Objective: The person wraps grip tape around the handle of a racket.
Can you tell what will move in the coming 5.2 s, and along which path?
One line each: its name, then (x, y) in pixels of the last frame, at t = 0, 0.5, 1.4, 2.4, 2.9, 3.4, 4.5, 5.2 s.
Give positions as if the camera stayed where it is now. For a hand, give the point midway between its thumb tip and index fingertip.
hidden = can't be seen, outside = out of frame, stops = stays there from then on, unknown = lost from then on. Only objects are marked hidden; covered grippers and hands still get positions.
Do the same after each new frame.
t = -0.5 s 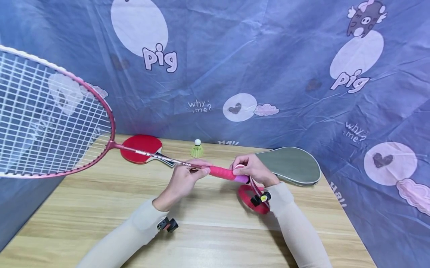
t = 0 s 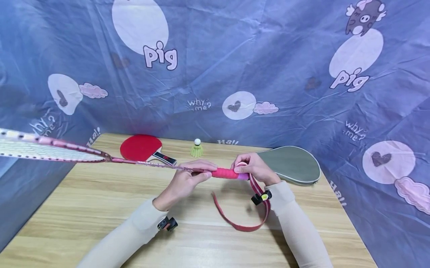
pink and white badminton racket: (110, 159) (108, 157) (109, 143) (112, 155) (112, 154) (112, 141) (113, 160) (111, 145)
pink-red grip tape: (255, 187) (254, 185) (250, 179) stops
left hand: (218, 173) (218, 170) (209, 158) (212, 167) (210, 167) (208, 158) (210, 167) (209, 158)
right hand: (238, 171) (239, 170) (233, 163) (234, 167) (234, 166) stops

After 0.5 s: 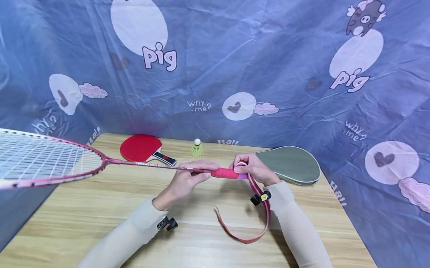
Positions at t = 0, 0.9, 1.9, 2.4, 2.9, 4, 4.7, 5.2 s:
pink and white badminton racket: (107, 160) (108, 145) (111, 158) (112, 157) (111, 144) (112, 163) (110, 148) (110, 145)
pink-red grip tape: (255, 187) (251, 181) stops
left hand: (219, 172) (209, 160) (213, 169) (211, 170) (209, 160) (211, 169) (209, 160) (209, 162)
right hand: (240, 172) (234, 165) stops

